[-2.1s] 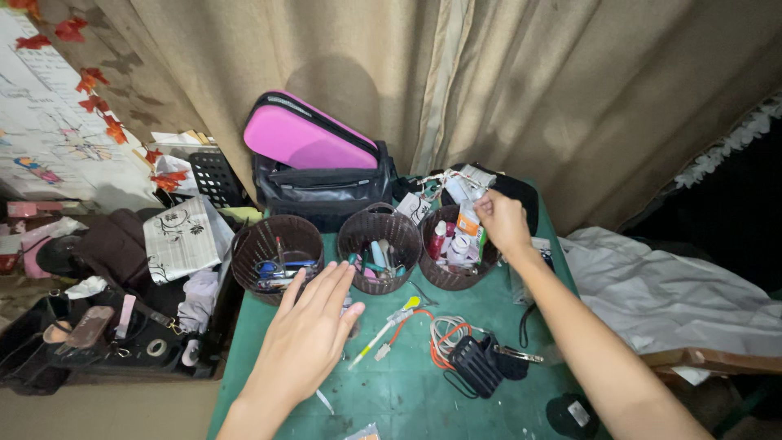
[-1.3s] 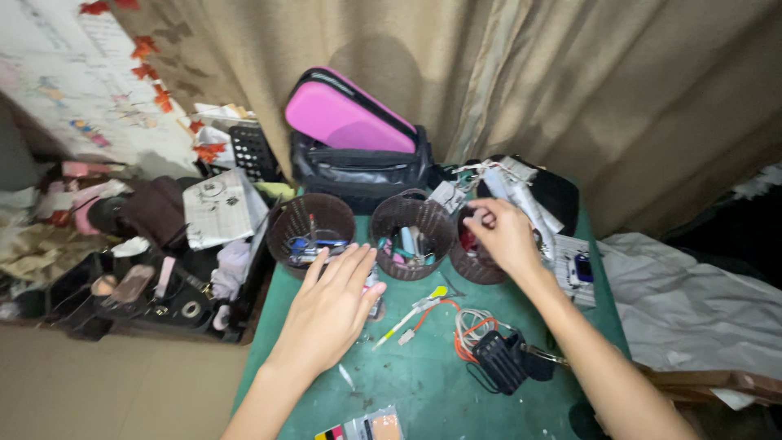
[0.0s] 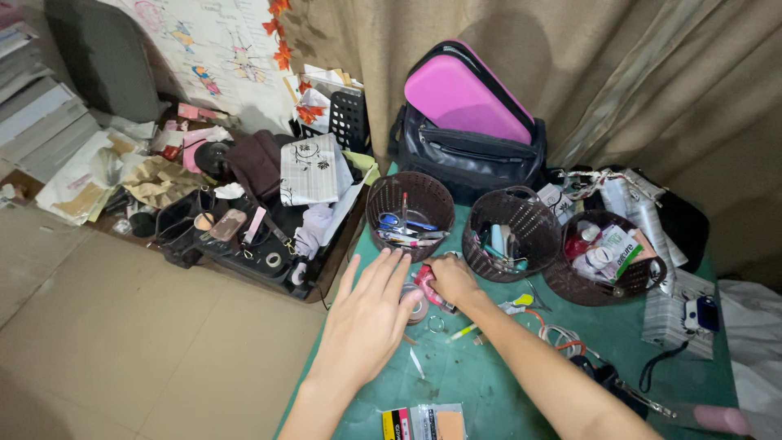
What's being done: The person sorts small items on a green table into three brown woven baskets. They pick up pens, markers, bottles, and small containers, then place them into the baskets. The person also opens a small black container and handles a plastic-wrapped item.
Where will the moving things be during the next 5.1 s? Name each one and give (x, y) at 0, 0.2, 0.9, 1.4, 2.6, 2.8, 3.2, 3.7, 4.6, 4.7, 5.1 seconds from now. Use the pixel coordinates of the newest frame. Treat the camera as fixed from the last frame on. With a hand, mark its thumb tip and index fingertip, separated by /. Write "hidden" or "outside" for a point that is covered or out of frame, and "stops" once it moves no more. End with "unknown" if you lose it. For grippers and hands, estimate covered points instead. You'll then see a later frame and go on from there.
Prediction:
red spouted sachet: (428, 286) (431, 282) (590, 252) (659, 251) (640, 264) stops
left hand: (417, 297)/(402, 258) (419, 296)/(404, 257) (499, 286)/(490, 240) (500, 288)/(494, 239) (524, 287)/(519, 243) (529, 290)/(521, 247) (531, 298)/(527, 254) (537, 312)/(537, 271) (564, 343)/(567, 308) (574, 353)/(579, 317) (633, 408)/(645, 379)
right hand: (432, 282)/(425, 261) (432, 283)/(427, 270) (618, 261)/(622, 249) (687, 257)/(693, 251) (656, 259)/(681, 241) (648, 259)/(663, 241) (634, 306)/(642, 262) (663, 350)/(668, 292) (733, 384)/(732, 335) (755, 393)/(752, 343) outside

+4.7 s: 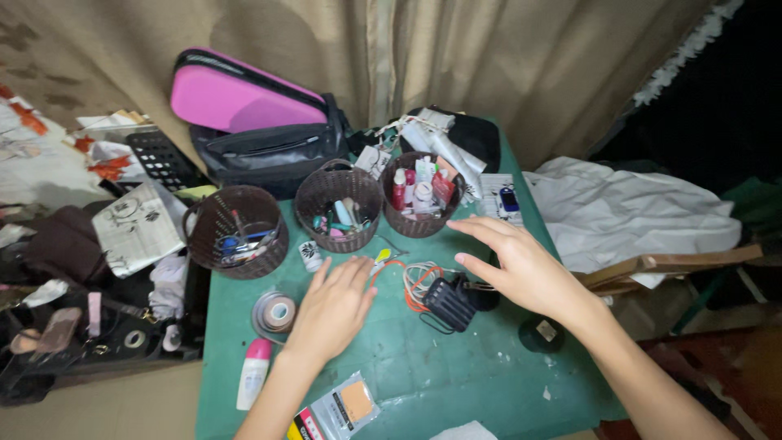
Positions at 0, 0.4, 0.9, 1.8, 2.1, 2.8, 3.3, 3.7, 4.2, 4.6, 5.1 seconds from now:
black bow hair clip: (481, 295) (481, 295) (484, 291) (376, 248) (333, 234) (213, 216) (237, 238) stops
left hand: (372, 293)/(368, 262) (457, 304)/(458, 277) (462, 288)/(477, 282) (352, 256)/(360, 238) (305, 244)/(311, 225) (200, 238)/(199, 219) (247, 248)/(252, 230) (344, 261)/(344, 237) (403, 269)/(408, 239) stops
right hand: (461, 261)/(453, 224) (507, 255)/(499, 219) (529, 253)/(520, 220) (488, 259)/(477, 224) (478, 259)/(472, 225) (484, 261)/(474, 221) (487, 260)/(478, 228) (501, 249)/(494, 220) (521, 255)/(512, 225) (522, 262)/(513, 231) (470, 301)/(476, 249)

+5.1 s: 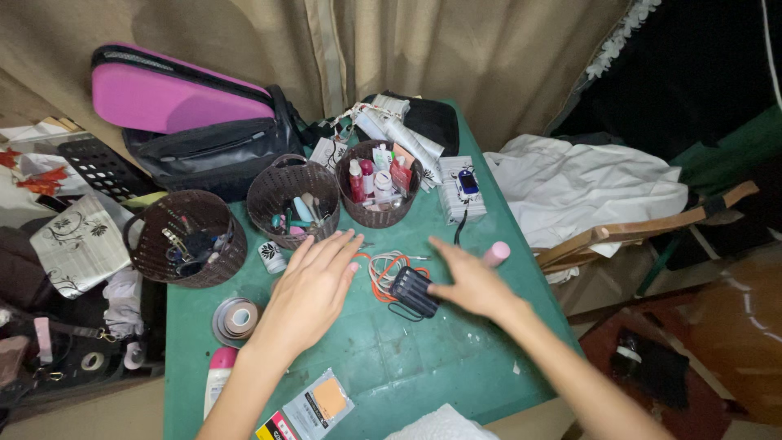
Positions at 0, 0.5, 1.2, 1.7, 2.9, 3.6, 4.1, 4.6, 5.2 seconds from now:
black ribbed power bank: (414, 292) (410, 288) (347, 260) (285, 226) (313, 226) stops
white bottle with pink cap: (217, 378) (217, 378) (217, 378) (217, 378) (217, 378) (217, 378) (223, 379) (228, 381) (168, 377)
left hand: (353, 271)/(355, 239) (350, 280)/(354, 246) (265, 309)/(262, 273) (207, 352)/(201, 313) (273, 315)/(273, 279) (253, 324)/(251, 288) (217, 350)/(209, 317) (238, 396)/(204, 370) (186, 378)/(147, 360)
right hand: (432, 292)/(434, 238) (414, 315)/(419, 269) (351, 259)/(342, 262) (284, 240)/(296, 210) (356, 251)/(352, 224) (362, 280)/(352, 248) (366, 283)/(356, 252) (369, 293)/(359, 263) (373, 289)/(367, 258)

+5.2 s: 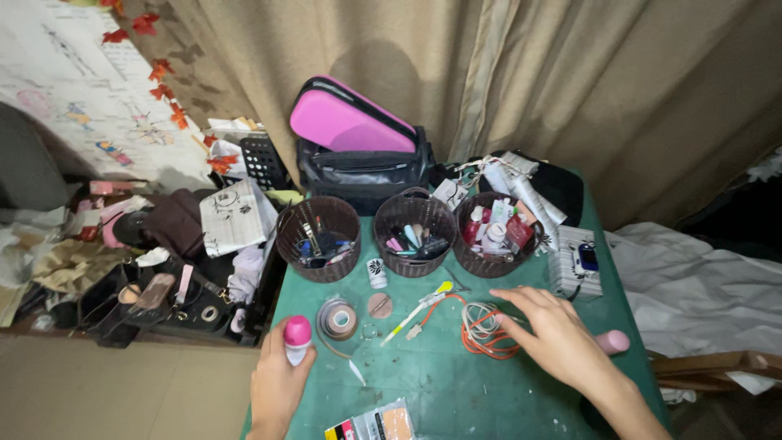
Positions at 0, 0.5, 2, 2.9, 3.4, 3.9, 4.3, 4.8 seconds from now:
white bottle with pink cap: (296, 340) (376, 251) (406, 255) stops
left hand: (311, 346)/(288, 319) (388, 263)/(373, 233) (372, 284)/(383, 258) (328, 324)/(345, 288) (316, 348)/(331, 324) (353, 360)/(348, 351) (356, 356)/(350, 337) (366, 337)/(362, 313)
right hand: (500, 322)/(497, 292) (521, 316)/(519, 287) (499, 313)/(497, 285) (478, 321)/(474, 289) (486, 324)/(477, 290) (488, 326)/(480, 294) (492, 328)/(483, 297) (485, 329)/(477, 299)

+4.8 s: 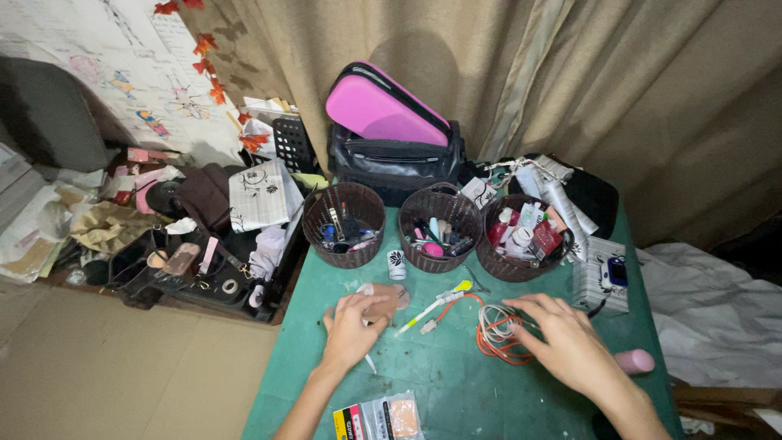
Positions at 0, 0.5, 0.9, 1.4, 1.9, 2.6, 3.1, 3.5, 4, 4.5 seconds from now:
roll of tan tape: (380, 299) (460, 273) (482, 302) (486, 274) (484, 251) (491, 266) (487, 270) (483, 272) (492, 278) (489, 250)
left hand: (387, 323)/(386, 298) (441, 285)/(446, 259) (455, 275)/(467, 264) (470, 277)/(470, 241) (474, 252)/(474, 222) (477, 267)/(484, 233) (479, 278)/(463, 233) (476, 274)/(461, 235) (480, 269)/(475, 238) (474, 249)/(475, 220)
right hand: (514, 329)/(507, 298) (498, 307)/(511, 240) (499, 298)/(491, 264) (504, 299)/(496, 282) (487, 315)/(482, 318) (493, 314)/(484, 307) (503, 321)/(511, 242) (494, 318)/(500, 255) (507, 309)/(509, 238) (478, 331)/(460, 327)

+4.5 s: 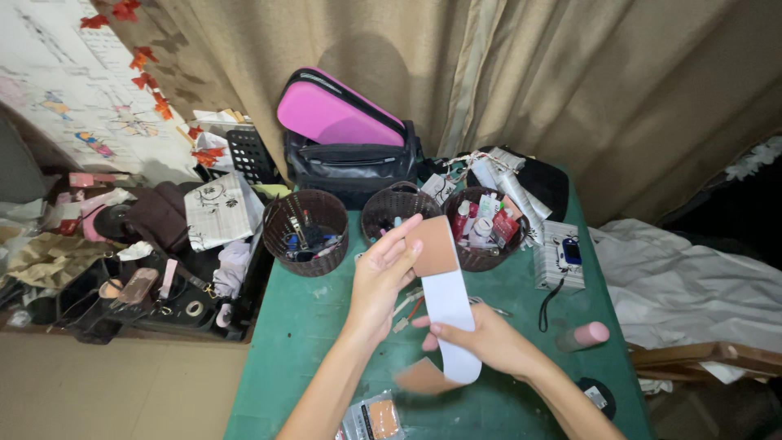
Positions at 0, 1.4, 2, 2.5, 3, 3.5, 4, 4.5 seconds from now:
roll of tan tape: (434, 247) (457, 306) (450, 275) (445, 270) (449, 274) (447, 286) (410, 293) (432, 267)
left hand: (420, 247)/(420, 219) (446, 311)/(439, 259) (437, 265)/(433, 243) (446, 275)/(443, 257) (456, 308)/(449, 264) (448, 311)/(446, 270) (416, 312)/(423, 276) (434, 282)/(452, 257)
right hand: (434, 326)/(418, 325) (487, 337)/(455, 250) (471, 299)/(455, 295) (465, 310)/(447, 319) (474, 302)/(452, 310) (475, 305)/(455, 313) (468, 298)/(459, 275) (501, 281)/(496, 255)

